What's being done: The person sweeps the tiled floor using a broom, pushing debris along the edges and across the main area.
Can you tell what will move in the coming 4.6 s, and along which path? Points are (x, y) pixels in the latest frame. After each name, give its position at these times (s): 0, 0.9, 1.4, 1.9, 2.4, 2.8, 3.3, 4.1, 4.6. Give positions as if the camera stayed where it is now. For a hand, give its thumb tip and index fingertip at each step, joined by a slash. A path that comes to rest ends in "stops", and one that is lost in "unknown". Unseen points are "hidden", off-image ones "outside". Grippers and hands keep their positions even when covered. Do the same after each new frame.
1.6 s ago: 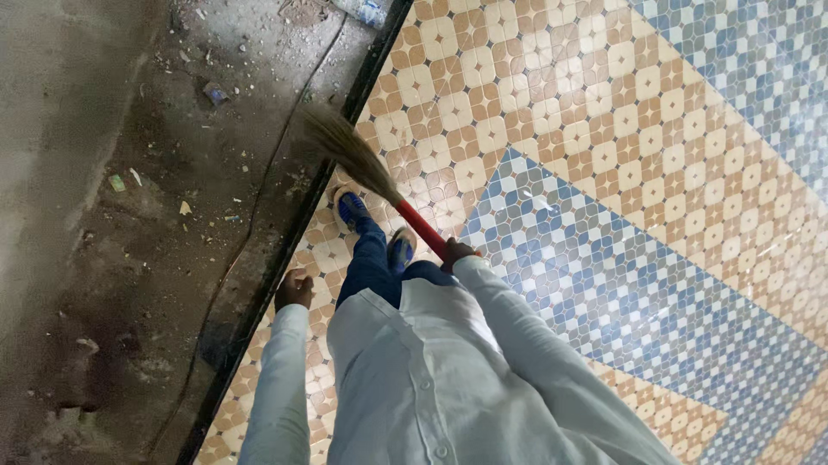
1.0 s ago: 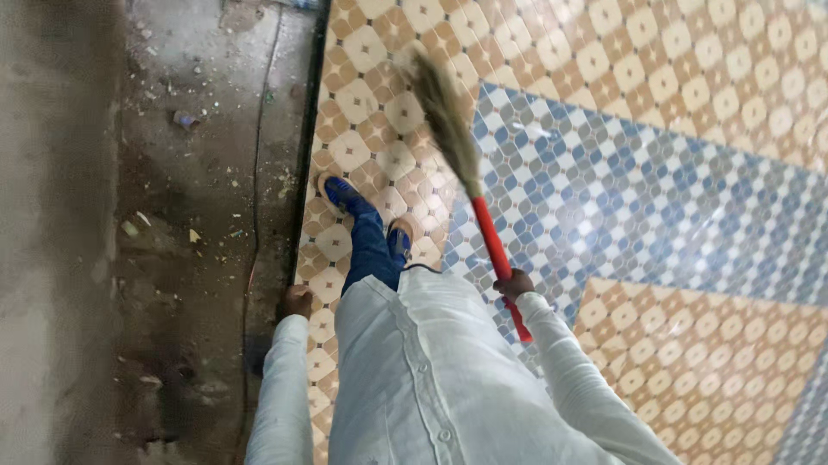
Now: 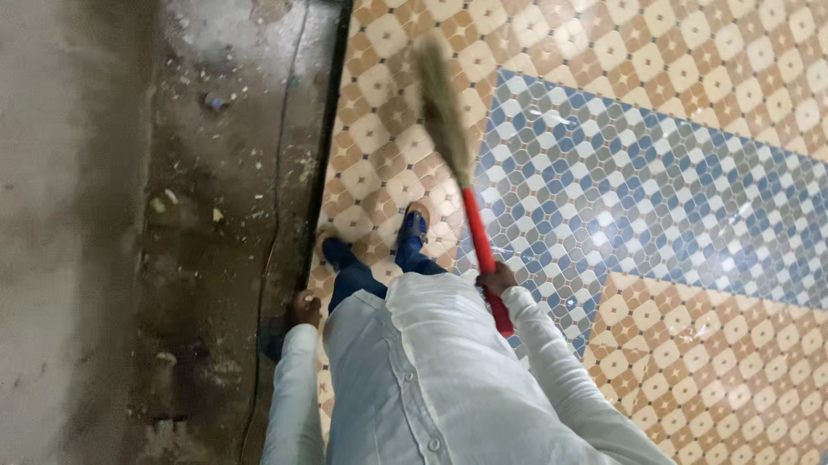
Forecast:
grass broom with red handle: (466, 183) (280, 225) (375, 247) (472, 291) (373, 307) (347, 313) (414, 344) (295, 307) (312, 318)
left hand: (322, 292)/(316, 283) (240, 324)/(237, 319) (227, 327)/(227, 327) (265, 319)/(264, 315) (290, 378)/(285, 373) (284, 400)/(280, 396) (262, 371)/(259, 362) (211, 368)/(208, 361) (204, 364)/(201, 358)
right hand: (473, 277)/(479, 268) (355, 284)/(362, 278) (416, 326)/(428, 320) (448, 341)/(452, 343) (384, 368)/(391, 366) (378, 384)/(386, 375) (419, 438)/(435, 425) (351, 374)/(358, 361) (363, 383)/(370, 364)

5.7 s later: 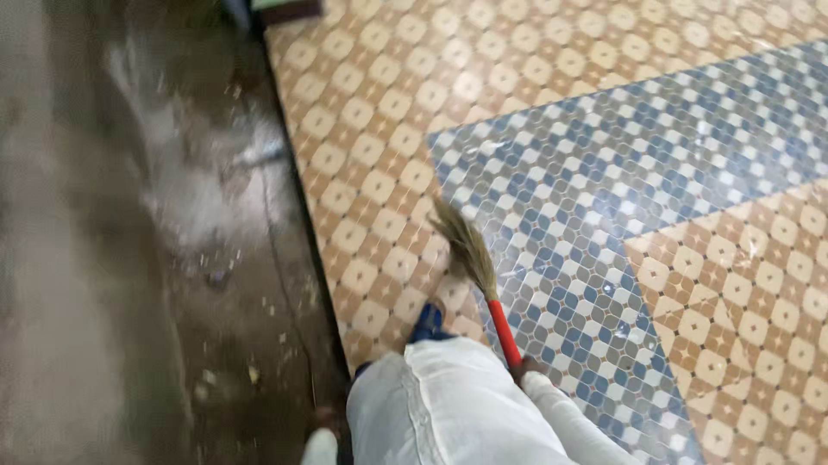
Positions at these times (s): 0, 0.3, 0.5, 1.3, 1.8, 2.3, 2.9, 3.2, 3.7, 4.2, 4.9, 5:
grass broom with red handle: (492, 296) (531, 261) (551, 252) (576, 226) (607, 157) (711, 26) (712, 31) outside outside outside outside outside
left hand: (340, 399)/(337, 402) (371, 307)/(368, 310) (381, 263)/(378, 267) (464, 65)/(457, 73) (482, 99)/(471, 107) outside/(565, 7) outside outside outside outside outside outside
right hand: (505, 369)/(514, 364) (534, 338)/(545, 332) (538, 324)/(548, 321) (538, 260)/(539, 278) (586, 192)/(587, 205) (678, 59)/(676, 68) (682, 44)/(683, 51) outside outside outside outside outside

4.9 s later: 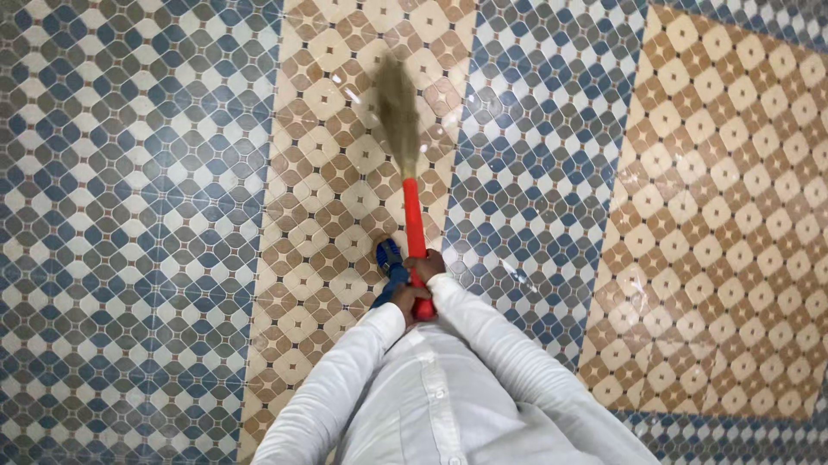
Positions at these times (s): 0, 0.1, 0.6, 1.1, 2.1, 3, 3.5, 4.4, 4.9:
grass broom with red handle: (409, 176) (416, 171) (385, 193) (468, 128) outside outside outside outside outside
left hand: (429, 296)/(428, 287) (424, 293)/(422, 280) (420, 277)/(418, 279) (442, 229)/(438, 229) (509, 91)/(503, 91) outside outside outside outside
right hand: (403, 263)/(410, 262) (401, 257)/(407, 257) (380, 257)/(387, 259) (426, 187)/(430, 190) (483, 55)/(484, 64) outside outside outside outside

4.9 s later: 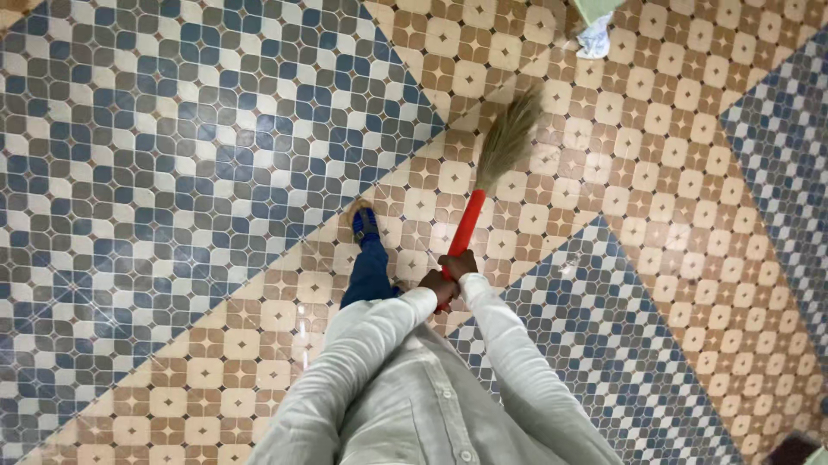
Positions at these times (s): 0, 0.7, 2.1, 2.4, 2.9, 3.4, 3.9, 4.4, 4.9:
grass broom with red handle: (480, 189) (446, 100) outside outside outside outside outside outside outside
left hand: (459, 291)/(453, 295) (474, 215)/(468, 213) (496, 44)/(490, 50) (490, 9)/(486, 14) outside outside outside outside outside
right hand: (439, 256)/(453, 259) (438, 191)/(449, 184) (463, 18)/(466, 35) outside outside outside outside outside outside

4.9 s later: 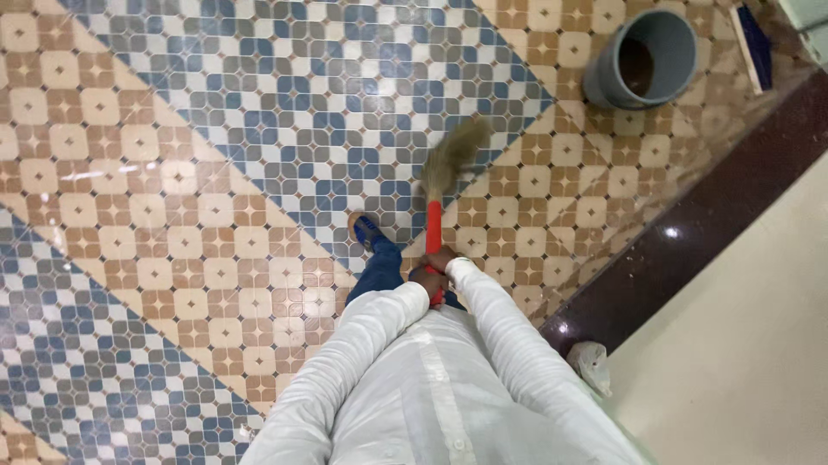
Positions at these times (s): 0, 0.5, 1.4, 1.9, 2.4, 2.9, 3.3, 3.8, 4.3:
grass broom with red handle: (435, 199) (375, 145) (313, 127) (320, 174) (256, 104) (275, 92) (191, 49) (250, 136) (216, 24)
left hand: (447, 286)/(444, 283) (409, 263)/(394, 250) (357, 232)/(351, 228) (333, 241)/(337, 231) (320, 210)/(304, 208) (328, 139)/(324, 142) (317, 108)/(299, 126) (304, 73)/(310, 90) (313, 30)/(310, 32)
right hand: (419, 260)/(427, 260) (382, 239)/(394, 226) (330, 218)/(338, 208) (311, 228)/(321, 230) (291, 197)/(295, 189) (294, 151)/(302, 155) (274, 118)/(272, 105) (304, 119)/(304, 116) (286, 63)/(291, 60)

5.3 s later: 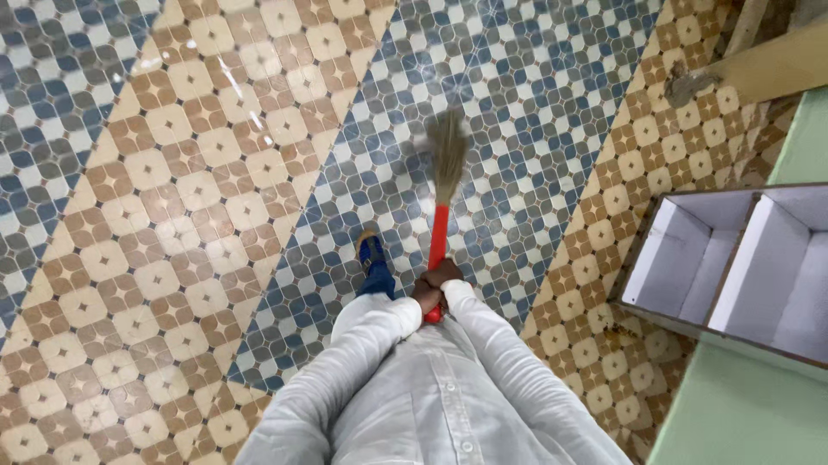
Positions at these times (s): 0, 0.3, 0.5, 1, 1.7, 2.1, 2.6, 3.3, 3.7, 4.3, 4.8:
grass broom with red handle: (442, 203) (392, 173) (373, 208) (443, 154) (469, 163) (503, 107) (447, 173) (483, 116) (493, 153) (488, 117) (516, 139)
left hand: (443, 294)/(448, 292) (445, 282)/(444, 278) (450, 276)/(449, 275) (480, 223)/(482, 226) (517, 214)/(511, 212) (520, 209)/(506, 198) (519, 209)/(517, 209) (533, 204)/(529, 202) (537, 204)/(535, 202) (544, 194)/(539, 191) (545, 198)/(545, 197)
right hand: (421, 273)/(436, 268) (409, 263)/(423, 244) (405, 271)/(409, 256) (452, 225)/(460, 214) (481, 218)/(484, 209) (492, 188)/(508, 180) (478, 208)/(480, 202) (498, 194)/(504, 183) (502, 202)/(506, 199) (511, 185)/(511, 173) (516, 186)/(524, 192)

